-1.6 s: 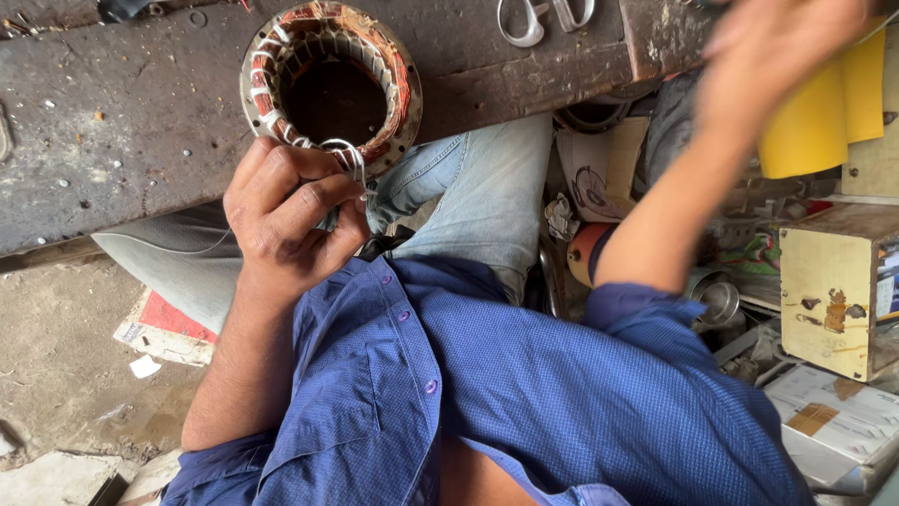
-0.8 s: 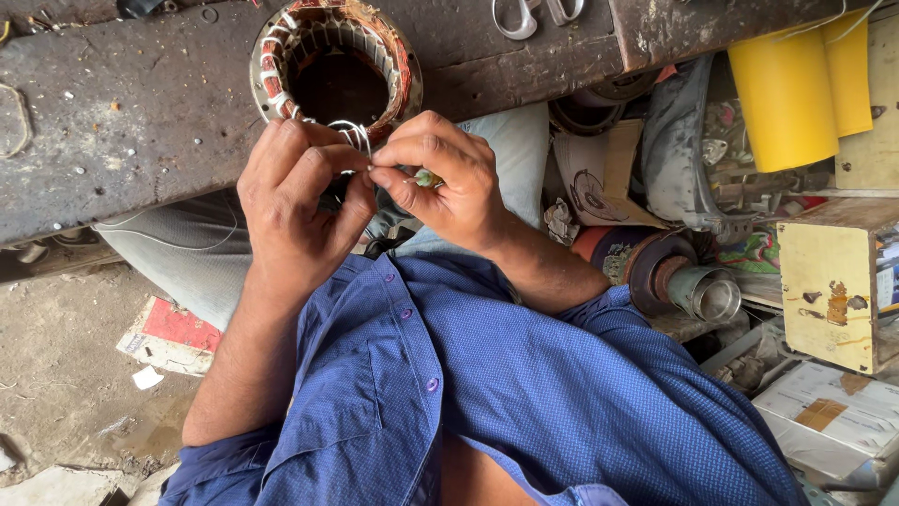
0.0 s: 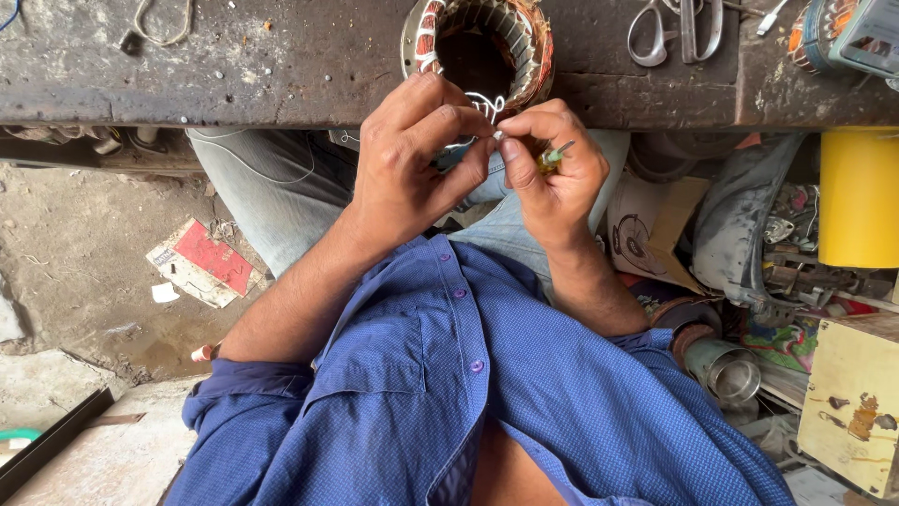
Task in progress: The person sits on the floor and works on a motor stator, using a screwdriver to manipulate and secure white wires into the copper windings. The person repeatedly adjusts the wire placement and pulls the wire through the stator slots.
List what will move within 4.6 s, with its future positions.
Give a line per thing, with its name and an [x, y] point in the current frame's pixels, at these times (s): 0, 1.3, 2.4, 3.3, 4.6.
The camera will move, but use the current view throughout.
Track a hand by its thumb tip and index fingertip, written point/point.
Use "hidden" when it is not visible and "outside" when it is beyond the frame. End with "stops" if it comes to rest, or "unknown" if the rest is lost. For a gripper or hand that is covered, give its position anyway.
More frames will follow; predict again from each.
small yellow-green screwdriver: [551, 159] [529, 185] [526, 187] [523, 184] hidden
left hand: [488, 146]/[483, 125] [485, 160]/[479, 141] [473, 153]/[464, 136] [475, 172]/[478, 146] [460, 147]/[463, 134]
right hand: [504, 135]/[507, 128] [493, 140]/[504, 138] [491, 145]/[505, 138] [484, 147]/[503, 141] [887, 47]/[868, 67]

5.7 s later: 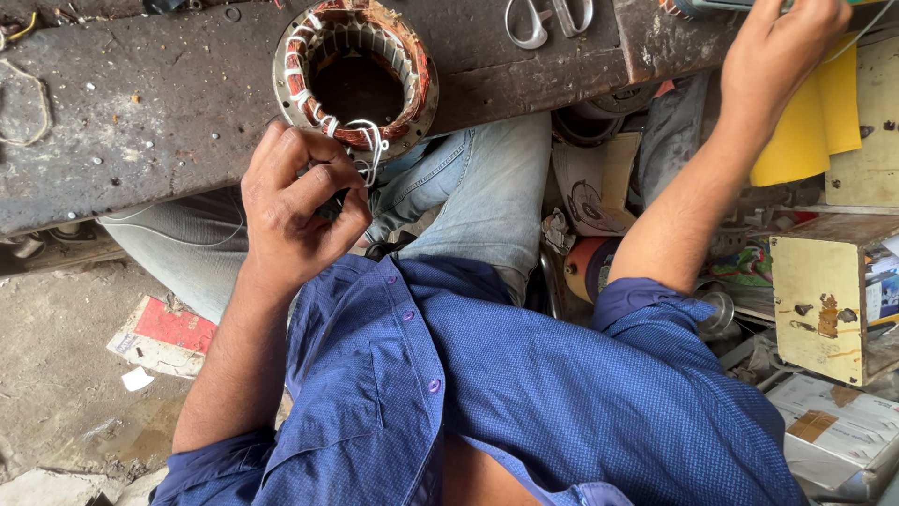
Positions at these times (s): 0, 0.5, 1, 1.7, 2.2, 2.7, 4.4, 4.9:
left hand: [358, 194]/[354, 184] [359, 194]/[355, 184] [361, 190]/[356, 180] [360, 191]/[355, 181] [359, 191]/[354, 181] [359, 191]/[353, 183] [360, 192]/[352, 182] [358, 172]/[344, 167]
right hand: outside outside [783, 2]/outside unknown

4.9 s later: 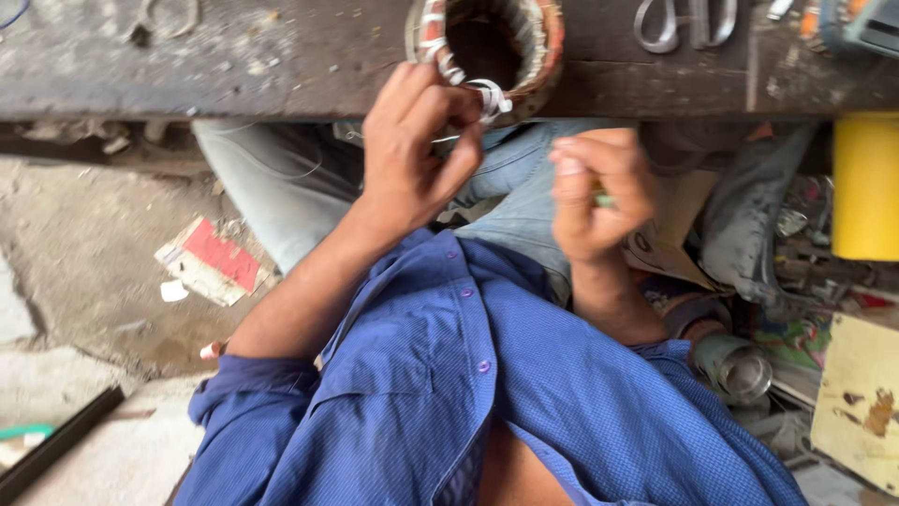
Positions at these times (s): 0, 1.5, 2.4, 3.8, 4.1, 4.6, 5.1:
small yellow-green screwdriver: [603, 198] [549, 151] [544, 152] [536, 178] [534, 176] [533, 176] [527, 186]
left hand: [472, 125]/[464, 115] [485, 140]/[474, 116] [478, 131]/[462, 118] [480, 146]/[480, 132] [477, 149]/[467, 128] [477, 160]/[469, 136] [482, 157]/[472, 134]
right hand: [582, 150]/[575, 143] [494, 122]/[506, 117] [496, 115]/[504, 109] [490, 137]/[503, 130] [488, 132]/[503, 129] [487, 136]/[503, 130] [490, 141]/[495, 143]

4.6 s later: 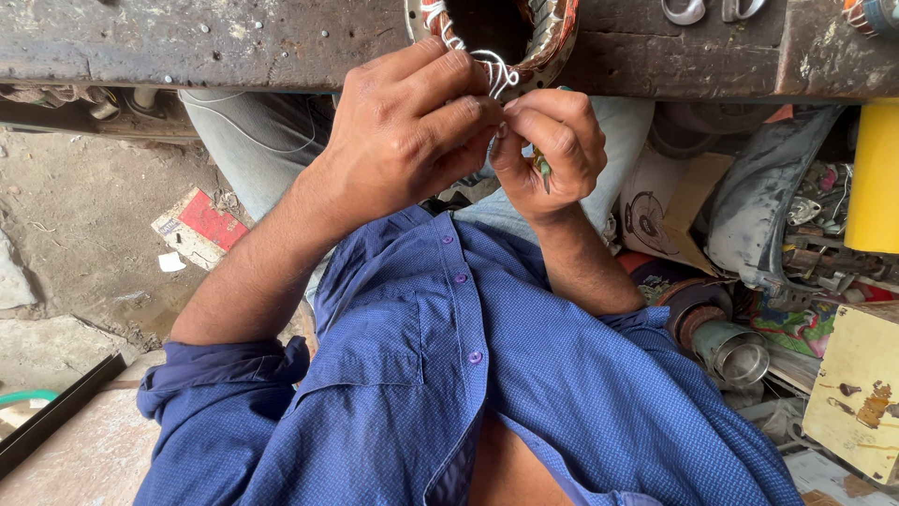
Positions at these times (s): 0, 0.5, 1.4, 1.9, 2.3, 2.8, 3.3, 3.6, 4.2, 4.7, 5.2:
motor stator with copper windings: [492, 22] [492, 22] [492, 22] [492, 22] outside outside outside outside outside outside outside
small yellow-green screwdriver: [541, 164] [534, 175] [538, 171] [537, 107] [554, 56] [561, 55] [567, 53] [596, 36] outside [556, 49] [554, 33]
white binding wire: [497, 76] [499, 83] [482, 91] [481, 49] [472, 10] outside outside outside outside outside outside
left hand: [483, 146]/[476, 120] [488, 142]/[479, 118] [453, 116]/[453, 121] [471, 41]/[458, 33] outside outside outside [482, 18]/outside outside [484, 5]/outside outside
right hand: [494, 121]/[511, 115] [497, 126]/[502, 128] [503, 131]/[513, 123] [484, 61]/[498, 31] outside [471, 2]/outside outside outside outside [497, 8]/[521, 2] outside

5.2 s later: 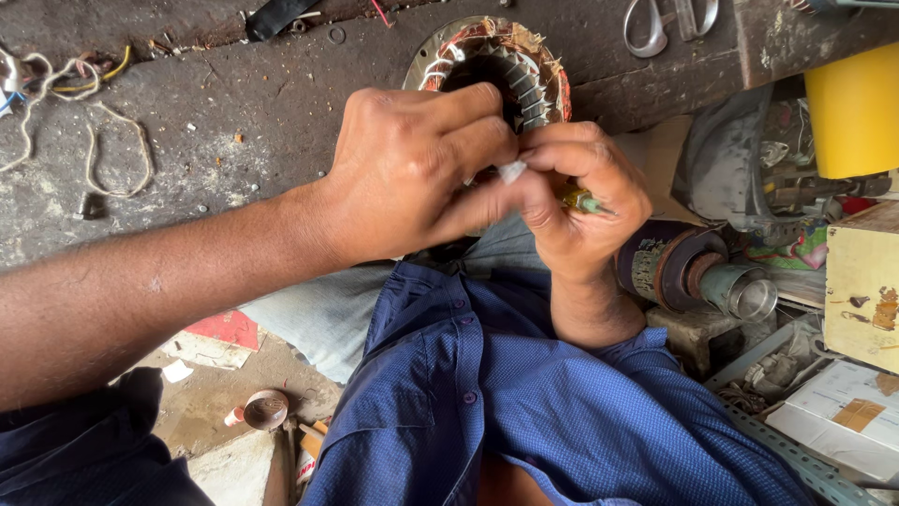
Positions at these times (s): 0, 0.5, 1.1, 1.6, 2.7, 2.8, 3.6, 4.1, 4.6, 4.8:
white binding wire: [511, 170] [515, 172] [517, 169] [512, 175] [520, 141] [523, 140] [525, 126] stops
left hand: [531, 195]/[489, 159] [519, 149]/[487, 134] [504, 178]/[518, 148] [495, 163]/[499, 144] [482, 186]/[481, 171] [484, 191]/[484, 173] [502, 155]/[494, 146] [500, 178]/[493, 153] [504, 174]/[497, 154] [514, 174]/[490, 154]
right hand: [515, 176]/[533, 151] [537, 159]/[537, 156] [532, 154]/[535, 151] [532, 153]/[538, 153] [507, 173]/[528, 166] [506, 171]/[529, 165] [516, 153]/[531, 153] stops

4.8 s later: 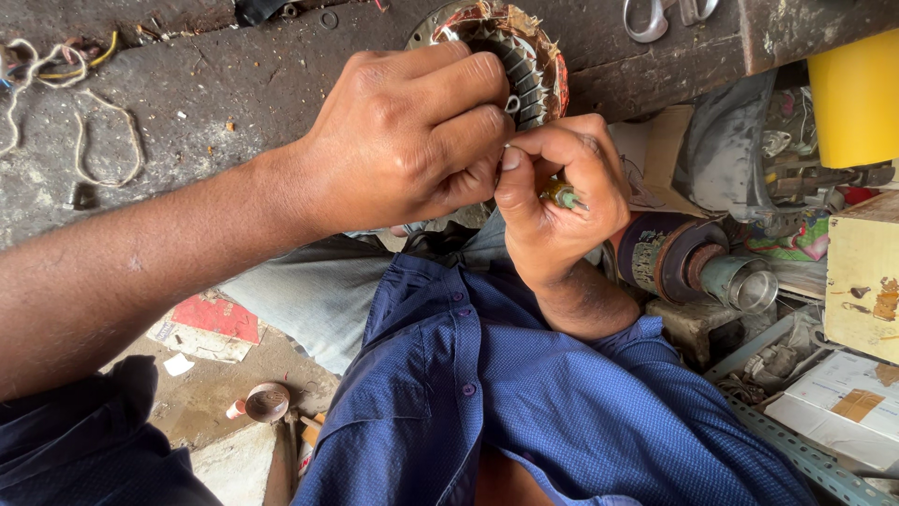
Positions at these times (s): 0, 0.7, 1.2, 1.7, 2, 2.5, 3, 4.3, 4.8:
small yellow-green screwdriver: [563, 197] [565, 188] [570, 186] [571, 193] [570, 192] [571, 188] [538, 191] [578, 193] [580, 199]
white binding wire: [511, 107] [511, 98] [517, 106] hidden hidden hidden [502, 138] [489, 211] [486, 206]
left hand: [502, 161]/[476, 140] [474, 173]/[468, 155] [486, 173]/[477, 155] [493, 161]/[484, 140] [486, 164]/[484, 141] [486, 182]/[481, 144] [481, 191]/[471, 166] [428, 197]/[419, 195] [410, 210]/[400, 205]
right hand: [504, 144]/[520, 138] [485, 155]/[519, 143] [501, 152]/[523, 144] [507, 150]/[525, 150] [505, 148]/[525, 149] [498, 156]/[526, 141] [491, 180]/[504, 167] [514, 177]/[517, 172] [518, 177]/[524, 170]

